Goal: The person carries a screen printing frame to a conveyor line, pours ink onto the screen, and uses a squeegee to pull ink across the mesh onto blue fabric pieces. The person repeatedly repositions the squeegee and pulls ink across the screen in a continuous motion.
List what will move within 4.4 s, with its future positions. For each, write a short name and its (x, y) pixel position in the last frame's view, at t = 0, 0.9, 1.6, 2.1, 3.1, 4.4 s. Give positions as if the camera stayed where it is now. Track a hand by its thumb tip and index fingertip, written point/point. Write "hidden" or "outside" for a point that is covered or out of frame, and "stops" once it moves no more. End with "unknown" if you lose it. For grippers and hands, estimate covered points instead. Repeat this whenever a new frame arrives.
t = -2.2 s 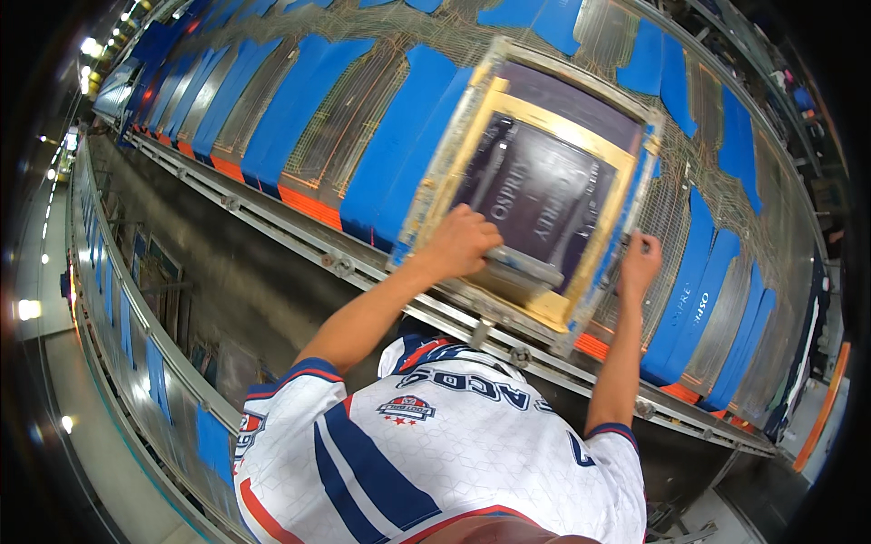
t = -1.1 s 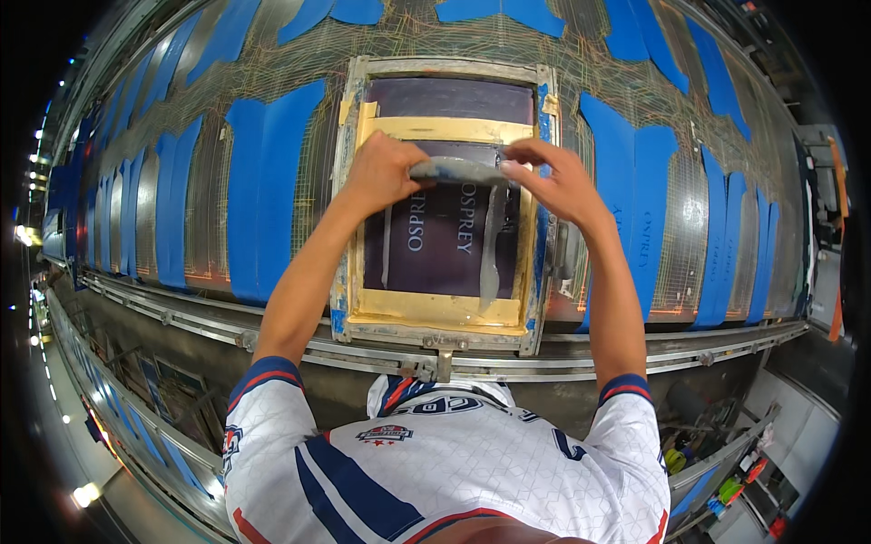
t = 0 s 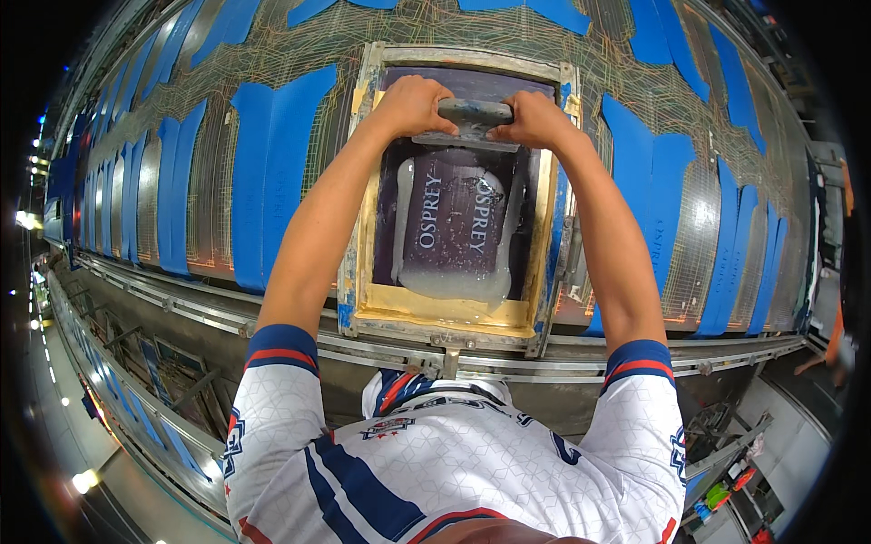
metal screen printing frame: (459, 194) (464, 197) (293, 182) (293, 186) (273, 184) (309, 183)
gray squeegee: (472, 116) (462, 282) (287, 258) (279, 209) (282, 223) (273, 263)
left hand: (455, 132)/(449, 103) (424, 292)/(434, 273) (260, 274)/(258, 257) (257, 224)/(259, 208) (266, 232)/(264, 217) (256, 270)/(256, 253)
right hand: (492, 138)/(504, 122) (584, 197)/(590, 202) (398, 163)/(407, 168) (390, 169)/(405, 170) (298, 233)/(306, 219) (399, 160)/(411, 171)

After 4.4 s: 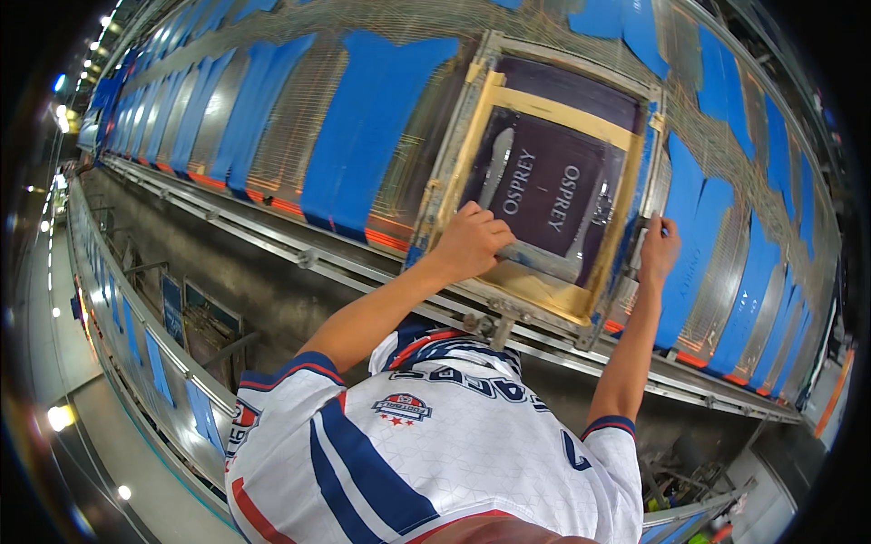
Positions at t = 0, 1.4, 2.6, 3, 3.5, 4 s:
metal screen printing frame: (544, 188) (386, 131) (386, 131) (406, 136) (328, 115) (285, 115)
gray squeegee: (528, 258) (394, 91) (387, 154) (366, 190) (295, 169) (244, 186)
left hand: (490, 258)/(509, 241) (374, 101)/(374, 88) (365, 161)/(365, 147) (346, 196)/(355, 176) (274, 173)/(279, 160) (234, 190)/(234, 181)
right hand: (651, 211)/(648, 220) (401, 98)/(422, 91) (405, 166)/(409, 154) (508, 145)/(521, 155) (406, 113)/(414, 119) (344, 104)/(352, 112)

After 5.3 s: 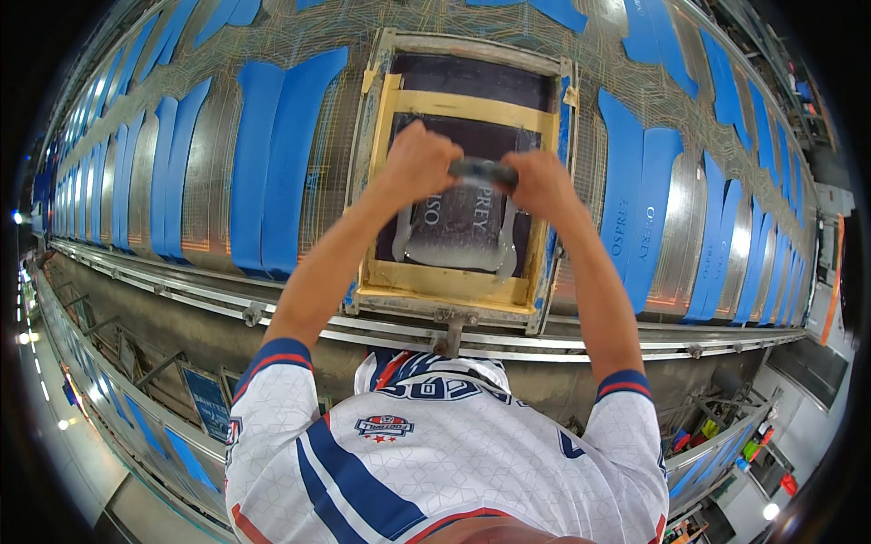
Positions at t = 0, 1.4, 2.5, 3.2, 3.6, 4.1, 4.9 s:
metal screen printing frame: (463, 180) (423, 163) (295, 168) (295, 168) (295, 168) (295, 168) (206, 166)
gray squeegee: (479, 171) (412, 252) (284, 136) (288, 215) (303, 114) (286, 239) (188, 227)
left hand: (454, 181)/(448, 167) (379, 259)/(383, 239) (270, 148)/(267, 136) (271, 220)/(265, 211) (285, 127)/(283, 116) (269, 251)/(265, 235) (182, 234)/(178, 223)
right hand: (502, 187)/(509, 176) (542, 178)/(544, 183) (295, 136)/(319, 120) (309, 223)/(310, 211) (319, 124)/(330, 111) (312, 208)/(328, 187) (268, 145)/(277, 154)

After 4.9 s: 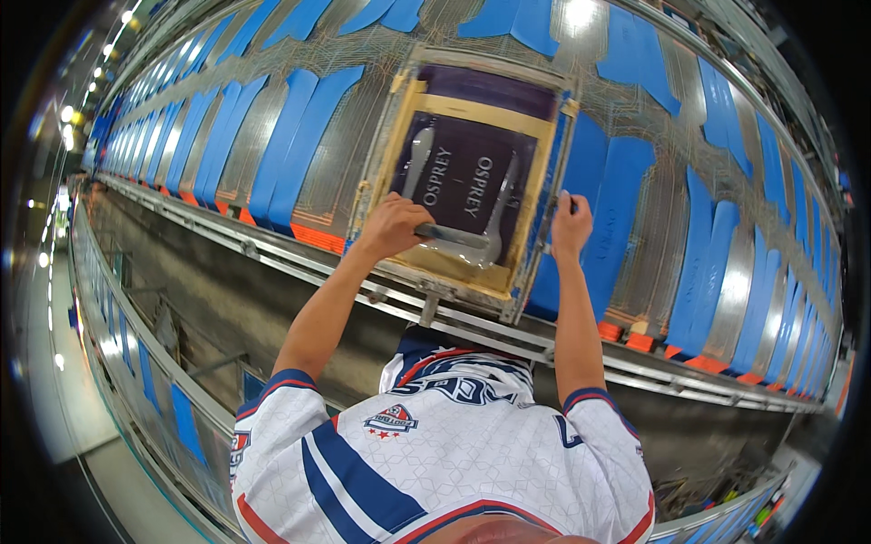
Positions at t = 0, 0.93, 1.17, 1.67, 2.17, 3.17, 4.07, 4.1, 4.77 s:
metal screen printing frame: (467, 177) (426, 165) (426, 165) (426, 165) (426, 165) (387, 158) (307, 147) stops
gray squeegee: (446, 237) (436, 147) (451, 131) (439, 170) (450, 146) (362, 217) (307, 137) (310, 130) (295, 195)
left hand: (429, 241)/(431, 226) (417, 155)/(415, 145) (431, 140)/(429, 131) (422, 178)/(418, 165) (431, 158)/(429, 142) (336, 222)/(338, 208) (289, 150)/(292, 139) (292, 145)/(294, 134) (286, 192)/(280, 184)
right hand: (567, 193)/(565, 203) (456, 145)/(474, 138) (464, 149)/(474, 142) (456, 188)/(463, 178) (464, 166)/(474, 157) (474, 165)/(483, 171) (348, 127)/(362, 127) (336, 123)/(351, 122) (310, 200)/(316, 188)

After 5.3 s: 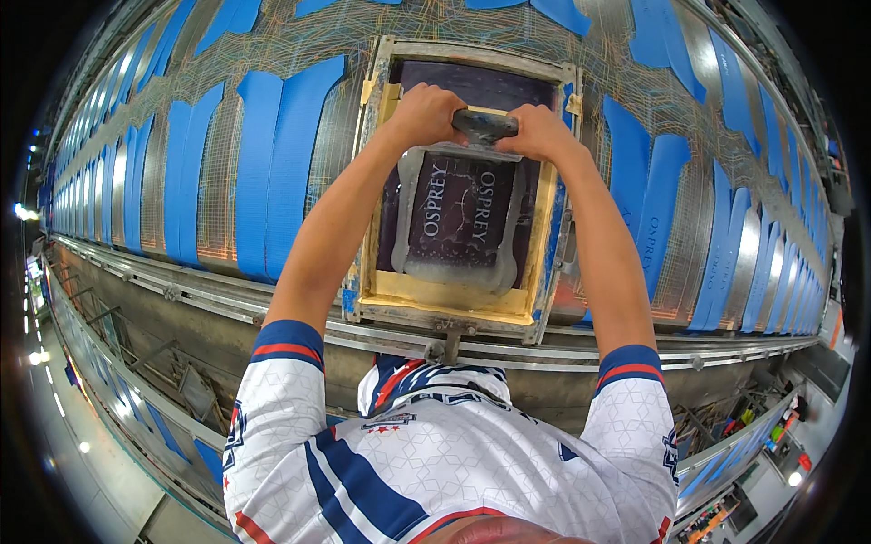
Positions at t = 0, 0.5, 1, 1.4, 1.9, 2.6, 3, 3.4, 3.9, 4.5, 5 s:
metal screen printing frame: (463, 188) (463, 188) (467, 188) (316, 169) (313, 173) (295, 175) (295, 175) (295, 175) (295, 175) (249, 171) (212, 176)
gray squeegee: (480, 125) (460, 272) (457, 279) (297, 247) (284, 232) (295, 176) (295, 176) (301, 125) (291, 243) (236, 236) (196, 259)
left hand: (464, 143)/(458, 120) (441, 276)/(436, 265) (422, 282)/(428, 267) (280, 257)/(278, 242) (266, 234)/(268, 229) (278, 189)/(270, 179) (278, 192)/(273, 178) (285, 146)/(282, 130) (276, 251)/(271, 237) (220, 244)/(217, 230) (186, 264)/(184, 252)
right hand: (503, 148)/(510, 136) (479, 277)/(490, 257) (585, 193)/(584, 203) (413, 160)/(420, 169) (400, 166)/(408, 173) (314, 188)/(317, 174) (312, 190)/(316, 174) (312, 143)/(325, 128) (331, 192)/(355, 176) (313, 160)/(323, 162) (259, 161)/(269, 163)

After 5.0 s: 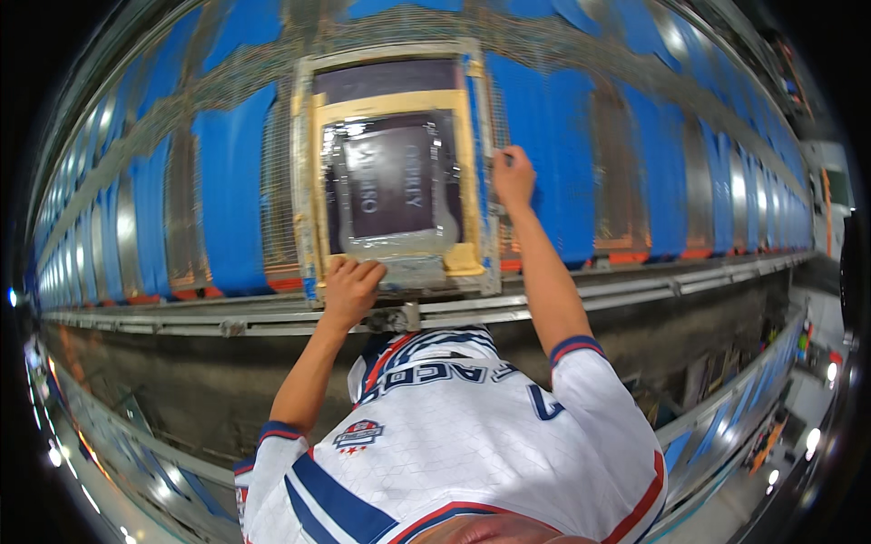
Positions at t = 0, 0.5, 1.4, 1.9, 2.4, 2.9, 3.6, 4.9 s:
metal screen printing frame: (395, 170) (385, 169) (385, 169) (385, 169) (385, 169) (385, 169) (385, 169) (245, 185)
gray squeegee: (401, 273) (392, 133) (391, 119) (402, 207) (395, 133) (405, 243) (398, 155) (251, 262)
left hand: (373, 286)/(381, 268) (368, 151)/(363, 137) (378, 135)/(368, 123) (383, 219)/(374, 208) (380, 150)/(374, 135) (381, 250)/(380, 236) (381, 174)/(376, 157) (235, 286)/(233, 266)
right hand: (496, 149)/(502, 153) (409, 134)/(419, 119) (415, 134)/(417, 120) (424, 214)/(424, 199) (417, 145)/(418, 130) (430, 248)/(424, 230) (418, 169)/(419, 150) (336, 157)/(344, 161)

